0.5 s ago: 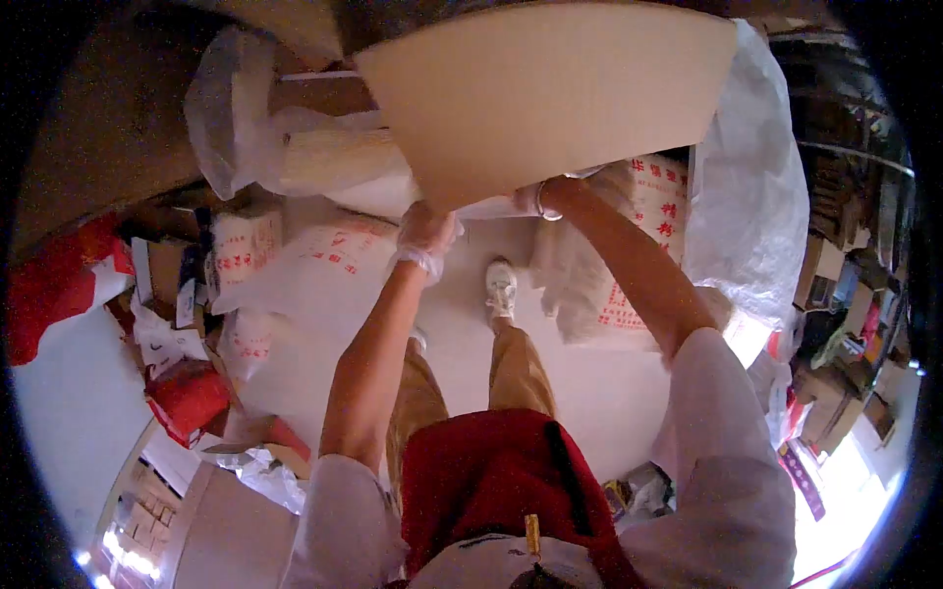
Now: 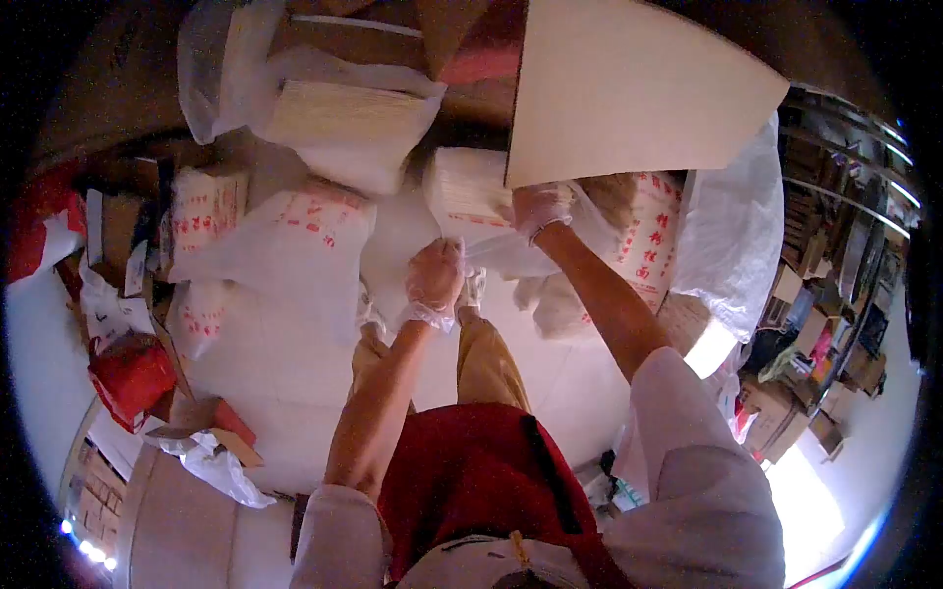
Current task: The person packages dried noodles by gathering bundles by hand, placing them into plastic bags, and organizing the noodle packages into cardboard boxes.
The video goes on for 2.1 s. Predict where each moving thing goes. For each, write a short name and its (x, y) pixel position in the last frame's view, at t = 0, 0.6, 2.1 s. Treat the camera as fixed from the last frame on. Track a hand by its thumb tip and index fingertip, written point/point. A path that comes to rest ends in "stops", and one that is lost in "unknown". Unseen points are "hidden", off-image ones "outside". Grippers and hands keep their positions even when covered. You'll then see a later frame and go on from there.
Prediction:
right hand: (496, 202)/(514, 168) (536, 161)/(540, 142) (521, 243)/(508, 222)

